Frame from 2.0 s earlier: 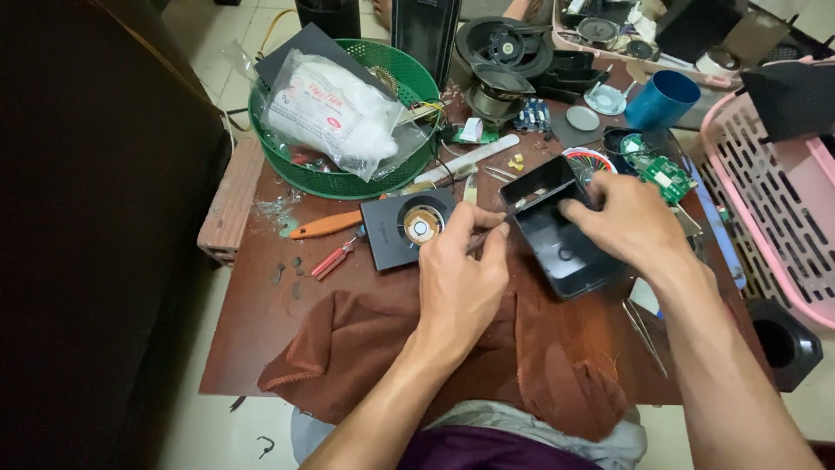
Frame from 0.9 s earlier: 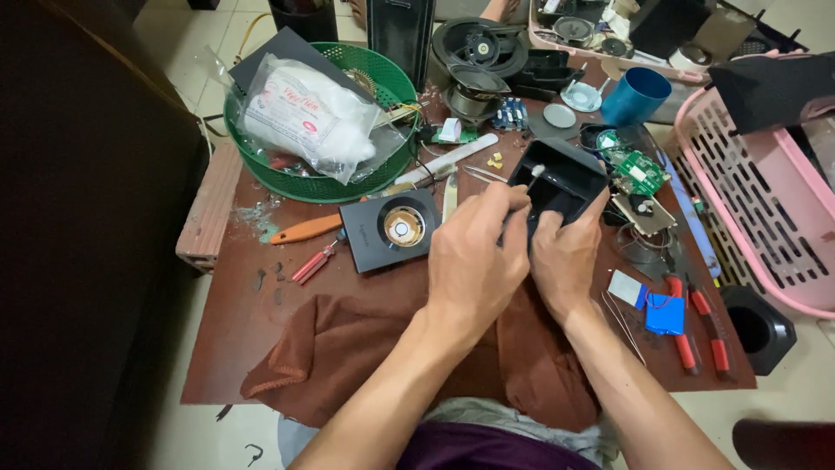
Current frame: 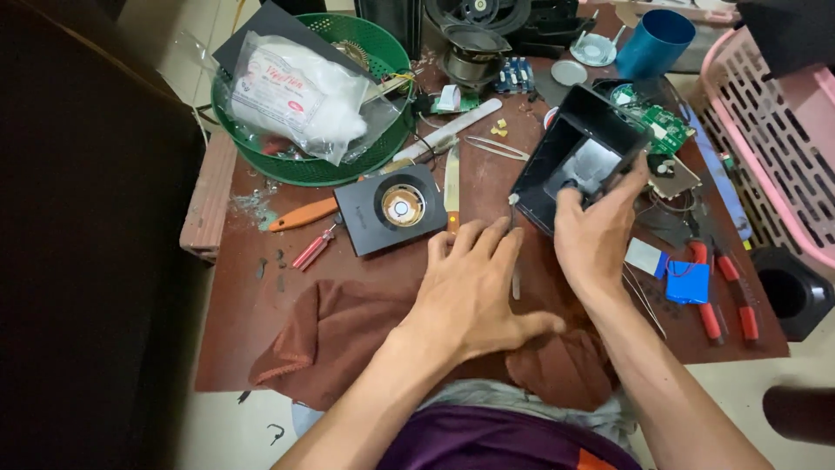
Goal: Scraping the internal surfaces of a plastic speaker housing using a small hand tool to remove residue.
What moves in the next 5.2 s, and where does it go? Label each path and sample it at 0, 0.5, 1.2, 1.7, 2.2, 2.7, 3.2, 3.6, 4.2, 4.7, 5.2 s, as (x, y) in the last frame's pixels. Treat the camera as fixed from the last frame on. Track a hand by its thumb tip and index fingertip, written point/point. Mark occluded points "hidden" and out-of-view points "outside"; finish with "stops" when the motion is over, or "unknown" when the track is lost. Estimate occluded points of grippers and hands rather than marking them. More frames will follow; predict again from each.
black plastic speaker housing: (578, 162) (579, 159) (573, 163) (556, 164) (553, 165) (553, 165) (553, 165) (553, 164) (559, 155) stops
dark speaker front panel with copper driver: (390, 209) (372, 220) (359, 223) (348, 225) (348, 221) (337, 230) stops
small razor blade: hidden hidden hidden hidden (420, 208) (420, 208) (422, 213) (422, 213) (518, 143) (520, 149) (523, 156)
left hand: (558, 322)/(519, 238) (427, 217)/(424, 199) (412, 216)/(406, 203) (407, 223)/(406, 219) (414, 213)/(404, 206) (394, 214)/(397, 211) (400, 217)/(434, 204) (405, 217)/(420, 209) (518, 151)/(515, 155) (538, 158)/(537, 160) (528, 160)/(529, 162)
right hand: (573, 192)/(636, 145) (587, 201)/(633, 147) (582, 203)/(633, 147) (556, 198)/(603, 147) (556, 196)/(600, 146) (556, 194)/(598, 148) (558, 196)/(591, 152) (560, 196)/(590, 154) (553, 198)/(609, 134) (545, 199)/(608, 121) (544, 201)/(607, 123)

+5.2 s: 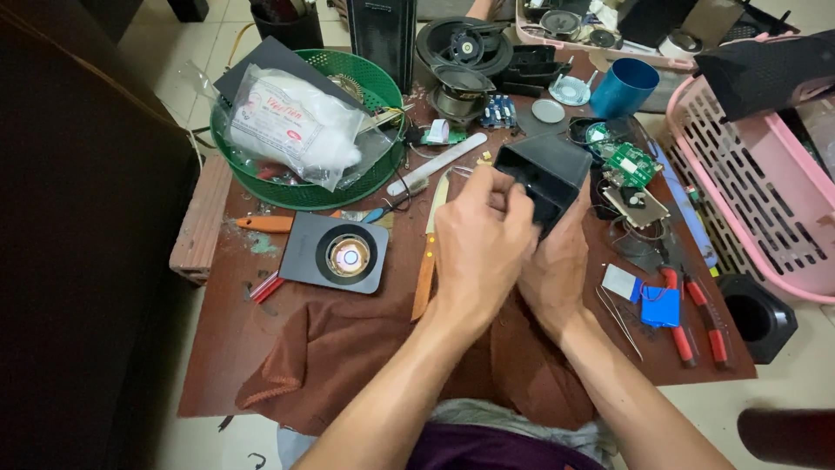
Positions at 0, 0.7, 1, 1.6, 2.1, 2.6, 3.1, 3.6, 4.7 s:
black plastic speaker housing: (541, 185) (541, 184) (543, 185) (542, 184) (543, 185) (542, 182) (542, 180) (542, 180) (545, 155)
left hand: (513, 190)/(514, 192) (504, 186)/(506, 185) (508, 183)/(510, 181) (513, 193)/(510, 191) (506, 181)/(506, 194) (514, 192)/(513, 200) (519, 190)/(515, 196) (519, 193)/(513, 196) (509, 174)/(512, 177)
right hand: (528, 227)/(583, 159) (529, 224)/(581, 165) (529, 224)/(586, 159) (536, 227)/(589, 167) (536, 226)/(586, 167) (534, 226)/(583, 168) (531, 229)/(588, 160) (533, 228)/(588, 162) (524, 191)/(596, 130)

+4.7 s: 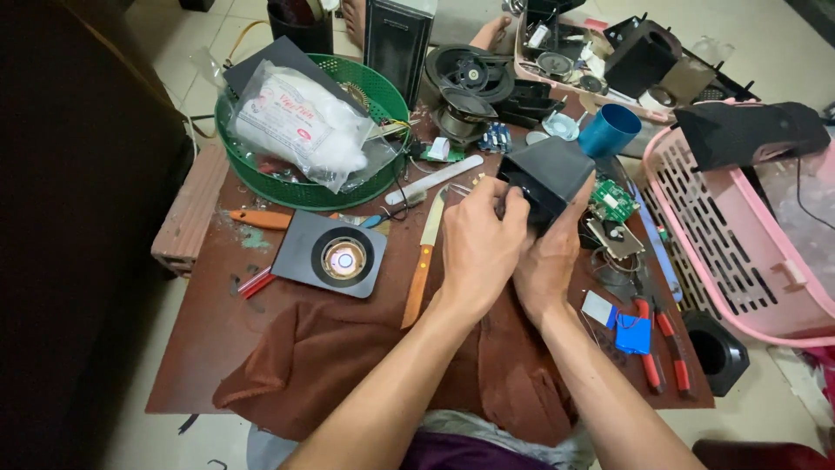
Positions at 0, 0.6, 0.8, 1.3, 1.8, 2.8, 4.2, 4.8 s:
left hand: (514, 194)/(514, 198) (512, 184)/(508, 189) (516, 186)/(512, 193) (526, 194)/(520, 197) (511, 189)/(506, 194) (527, 199)/(522, 203) (515, 191)/(515, 197) (538, 202)/(537, 206)

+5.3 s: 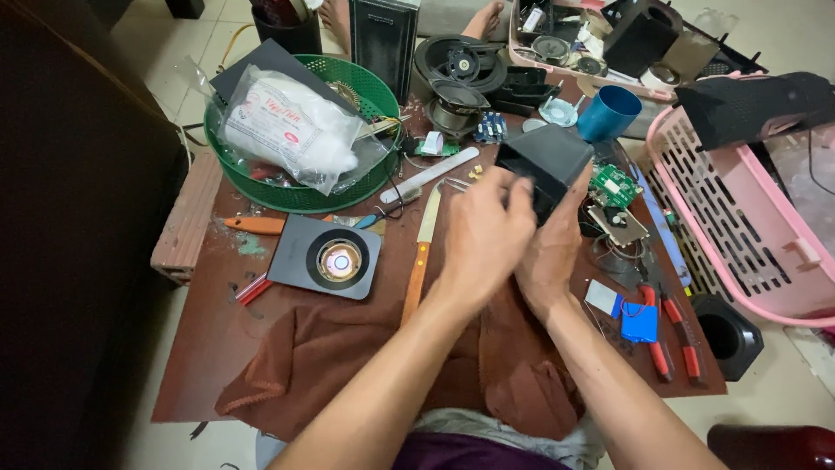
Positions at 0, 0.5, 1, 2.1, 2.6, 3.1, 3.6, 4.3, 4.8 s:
black plastic speaker housing: (544, 170) (544, 171) (538, 174) (520, 180) (518, 182) (519, 181) (522, 180) stops
small razor blade: hidden (525, 175) (536, 178) (547, 184) (548, 186) (540, 180) (536, 176) (521, 169) (523, 168)
left hand: (529, 187)/(529, 191) (526, 184)/(528, 189) (531, 188)/(532, 191) (545, 195)/(543, 197) (545, 195)/(543, 194) (537, 190)/(536, 191) (535, 187)/(535, 187) (521, 177)/(523, 183) (522, 177)/(523, 185)
right hand: (519, 208)/(592, 154) (511, 206)/(588, 153) (521, 199)/(584, 153) (518, 212)/(538, 187) (512, 213)/(542, 184) (516, 214)/(557, 180) (511, 208)/(540, 182) stops

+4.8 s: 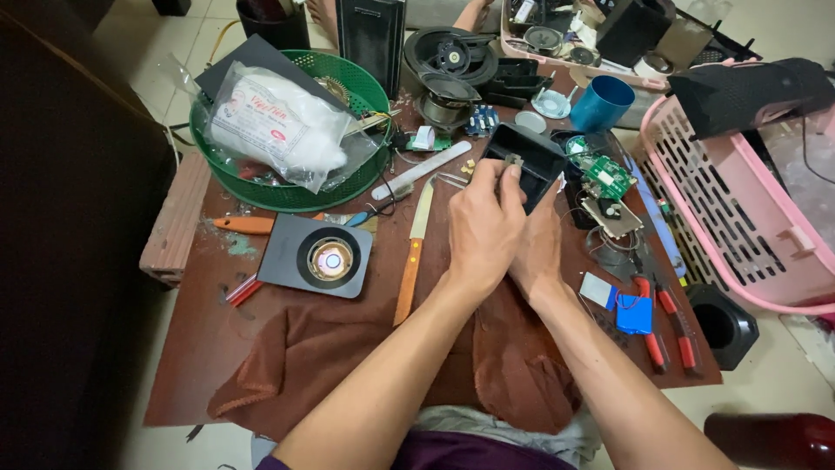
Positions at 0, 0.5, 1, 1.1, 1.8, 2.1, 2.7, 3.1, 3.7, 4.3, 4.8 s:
black plastic speaker housing: (517, 172) (515, 174) (518, 173) (517, 173) (520, 171) (514, 171) (520, 172) (514, 170) (518, 171) (501, 190) (495, 210)
small razor blade: (513, 162) (518, 166) (509, 160) (519, 165) (520, 163) (532, 170) (507, 155) (532, 168) (524, 169) (429, 183) (439, 214)
left hand: (512, 171)/(513, 179) (515, 178)/(515, 182) (507, 171)/(509, 176) (518, 176)/(516, 180) (524, 176)/(523, 177) (528, 180)/(526, 182) (507, 162)/(502, 171) (528, 180)/(530, 185) (528, 178)/(525, 180) (432, 195)/(438, 183) (442, 216)/(444, 213)
right hand: (495, 208)/(534, 178) (495, 204)/(531, 176) (495, 205)/(530, 176) (495, 203)/(531, 174) (495, 209)/(535, 177) (503, 210)/(538, 178) (492, 204)/(531, 171) (496, 208)/(537, 171) (502, 213)/(557, 172) (489, 189)/(509, 185) (506, 220)/(516, 204)

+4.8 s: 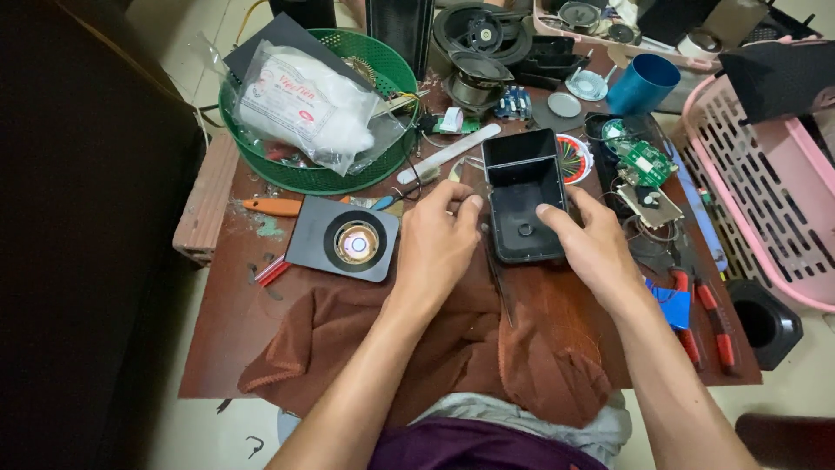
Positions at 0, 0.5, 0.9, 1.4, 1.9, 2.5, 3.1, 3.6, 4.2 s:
small razor blade: (467, 198) (482, 190) (480, 175) (490, 152) (489, 161) (497, 179) (498, 187) (498, 195) (483, 190)
left hand: (471, 200)/(472, 197) (476, 200)/(480, 197) (474, 178)/(477, 178) (487, 160)/(484, 159) (486, 171)/(485, 171) (494, 187)/(491, 186) (493, 198)/(491, 196) (494, 208)/(491, 207) (478, 200)/(479, 196)
right hand: (537, 205)/(548, 190) (549, 206)/(550, 209) (547, 206)/(561, 189) (546, 205)/(558, 188) (545, 205)/(559, 188) (543, 205)/(560, 187) (544, 204)/(559, 185) (545, 204)/(561, 184) (586, 203)/(575, 170)

